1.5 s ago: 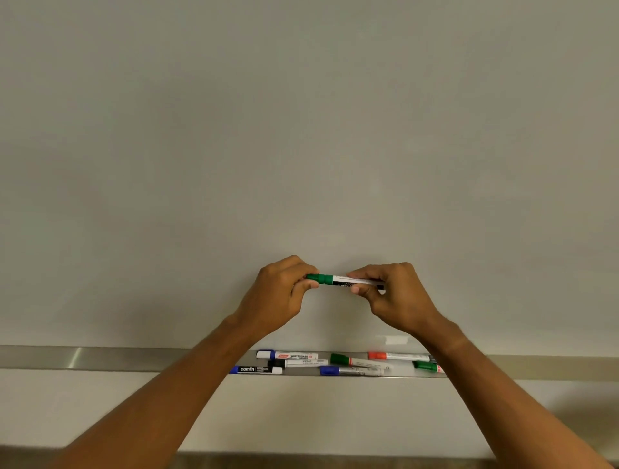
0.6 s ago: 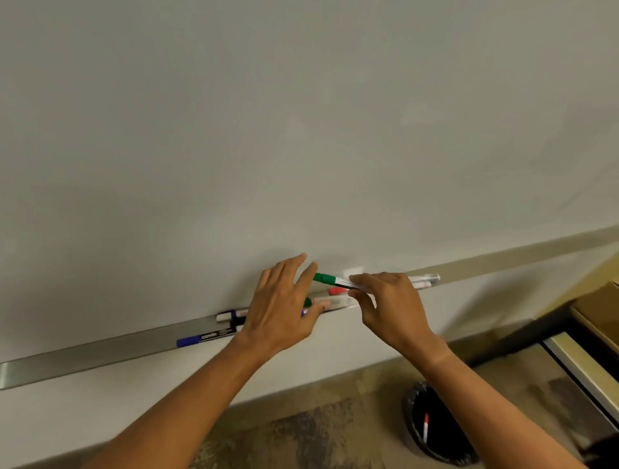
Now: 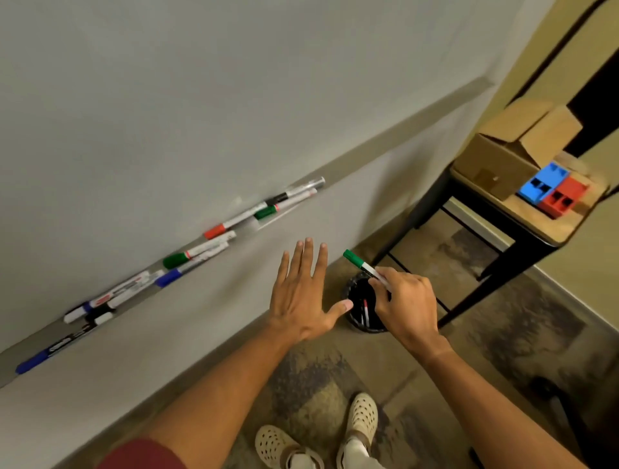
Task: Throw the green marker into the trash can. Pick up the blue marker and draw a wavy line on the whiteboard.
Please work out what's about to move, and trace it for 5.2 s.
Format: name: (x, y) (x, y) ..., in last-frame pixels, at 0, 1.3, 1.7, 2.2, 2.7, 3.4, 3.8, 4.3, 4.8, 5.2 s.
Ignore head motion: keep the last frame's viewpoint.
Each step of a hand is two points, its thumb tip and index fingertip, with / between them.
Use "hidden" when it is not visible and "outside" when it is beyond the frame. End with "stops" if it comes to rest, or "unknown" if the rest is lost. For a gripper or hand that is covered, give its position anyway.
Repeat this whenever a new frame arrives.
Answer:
slim green marker: (368, 270) (389, 282) hidden hidden hidden hidden hidden hidden hidden hidden
blue marker with black label: (58, 347) (58, 347) (58, 347) (58, 347) (58, 347) (68, 344) (59, 328) (85, 296) (151, 229) (98, 205)
left hand: (351, 298)/(322, 241) (388, 292)/(365, 250) (377, 292)/(347, 245) (264, 309)/(198, 269) (91, 352)/(5, 335) (39, 361)/(36, 348) (35, 350)/(37, 338) (54, 312)/(68, 307) (27, 315)/(42, 313) outside
right hand: (375, 281)/(375, 276) (400, 279)/(416, 268) (381, 277)/(402, 254) (261, 303)/(272, 254) (104, 354)/(105, 312) (85, 347)/(79, 340) (58, 331)/(54, 325) (83, 298)/(84, 297) (160, 239)/(152, 234) (106, 217)/(59, 204)

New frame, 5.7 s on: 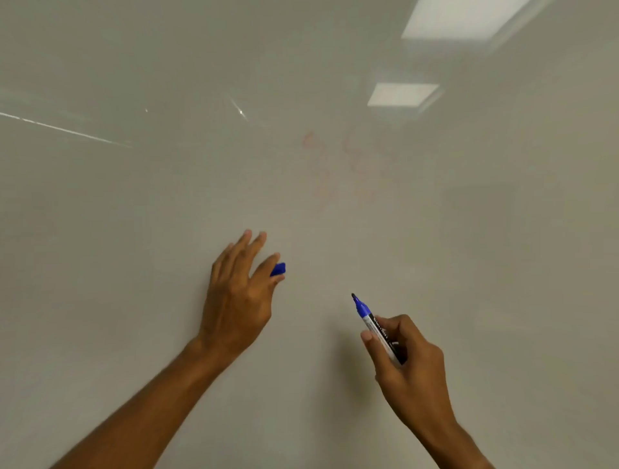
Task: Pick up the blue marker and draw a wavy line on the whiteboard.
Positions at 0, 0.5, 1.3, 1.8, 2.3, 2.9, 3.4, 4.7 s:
blue marker with black label: (379, 331) (379, 171) (366, 139) (396, 152) (424, 180) (465, 138) (457, 210) (363, 465)
left hand: (276, 269)/(271, 251) (253, 165)/(242, 142) (256, 166)/(244, 139) (254, 169)/(243, 141) (253, 167)/(243, 141) (255, 168)/(244, 143) (255, 175)/(248, 153) (313, 458)/(316, 438)
right hand: (367, 330)/(369, 323) (369, 169)/(369, 157) (349, 133)/(345, 133) (385, 137)/(384, 127) (417, 171)/(410, 170) (453, 131)/(447, 126) (441, 207)/(441, 202) outside/(358, 458)

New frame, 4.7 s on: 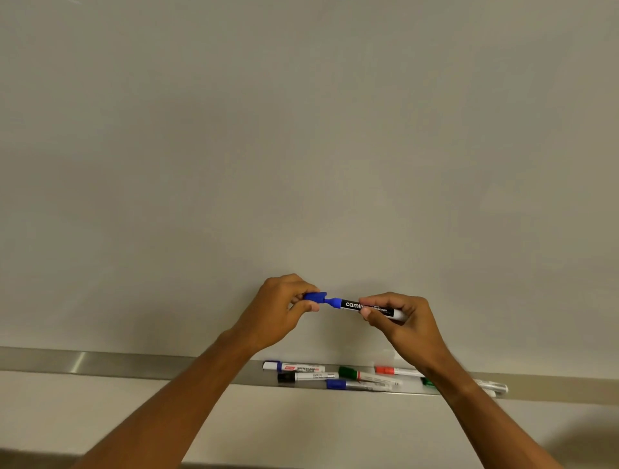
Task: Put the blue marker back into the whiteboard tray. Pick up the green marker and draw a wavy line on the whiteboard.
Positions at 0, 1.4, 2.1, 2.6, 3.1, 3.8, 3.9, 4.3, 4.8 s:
blue marker with black label: (362, 307) (311, 355) (189, 377) (169, 372) stops
left hand: (316, 303)/(319, 289) (280, 362)/(281, 351) (146, 384)/(149, 370) (133, 373)/(141, 364) (140, 384)/(143, 372) (160, 391)/(158, 341) (170, 392)/(169, 340) (235, 403)/(229, 347) (322, 414)/(304, 359)
right hand: (363, 310)/(358, 302) (332, 356)/(325, 344) (211, 378)/(205, 375) (192, 376)/(187, 374) (193, 381)/(189, 381) (170, 387)/(206, 352) (177, 387)/(214, 350) (234, 392)/(270, 353) (336, 406)/(353, 373)

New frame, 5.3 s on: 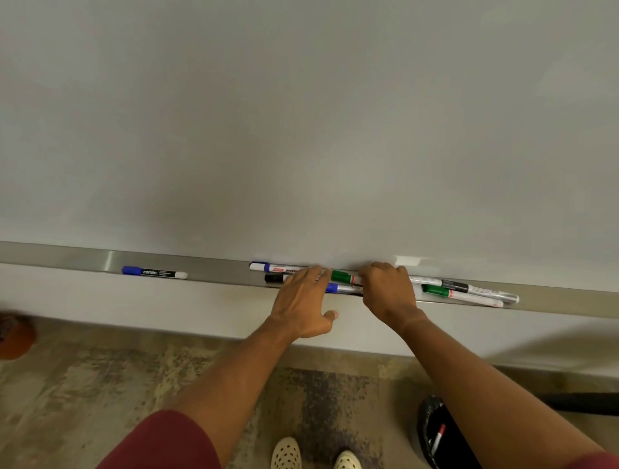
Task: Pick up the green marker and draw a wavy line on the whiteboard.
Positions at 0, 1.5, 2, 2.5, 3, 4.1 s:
green marker with red stripe: (359, 279) (398, 236) (398, 179) hidden hidden hidden
left hand: (338, 310)/(330, 264) (322, 239)/(327, 241) (318, 160)/(324, 149) unknown
right hand: (368, 281)/(362, 277) (399, 241)/(390, 235) (402, 180)/(388, 152) unknown

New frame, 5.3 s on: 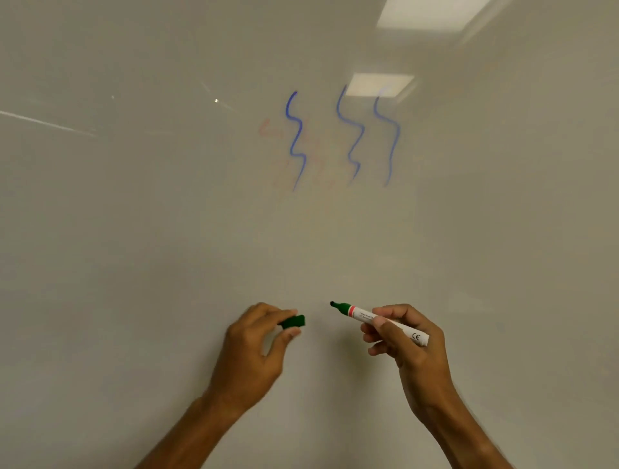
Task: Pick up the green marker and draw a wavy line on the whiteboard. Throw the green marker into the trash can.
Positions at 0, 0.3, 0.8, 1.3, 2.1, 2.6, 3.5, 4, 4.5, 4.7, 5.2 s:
green marker with red stripe: (380, 323) (366, 382) (346, 415) (332, 426) outside outside outside outside stops
left hand: (296, 328)/(296, 314) (295, 391)/(297, 375) (295, 428)/(301, 411) (293, 443)/(295, 426) outside outside outside outside outside outside outside
right hand: (373, 321)/(371, 317) (361, 392)/(351, 388) (347, 424)/(339, 417) (335, 442)/(329, 428) outside outside outside outside outside outside outside

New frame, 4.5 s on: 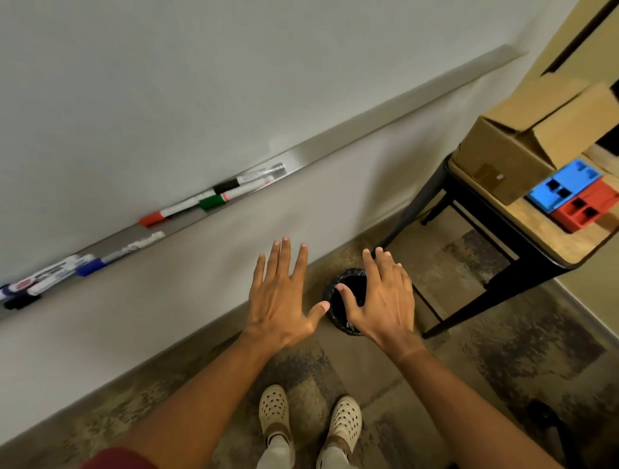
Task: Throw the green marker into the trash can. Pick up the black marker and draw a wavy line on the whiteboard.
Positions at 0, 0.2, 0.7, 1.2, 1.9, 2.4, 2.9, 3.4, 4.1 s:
black marker with white barrel: (48, 282) (48, 282) (48, 282) (48, 282) (40, 288) (18, 284) outside outside (13, 223)
left hand: (327, 298)/(299, 238) (299, 296)/(257, 231) (121, 329)/(21, 275) (13, 334)/outside (12, 301)/(12, 286) outside outside outside outside
right hand: (341, 283)/(368, 252) (310, 283)/(337, 236) (138, 301)/(159, 230) (58, 306)/(55, 261) (61, 281)/(53, 277) (37, 284)/(31, 277) outside outside (22, 228)/(28, 228)

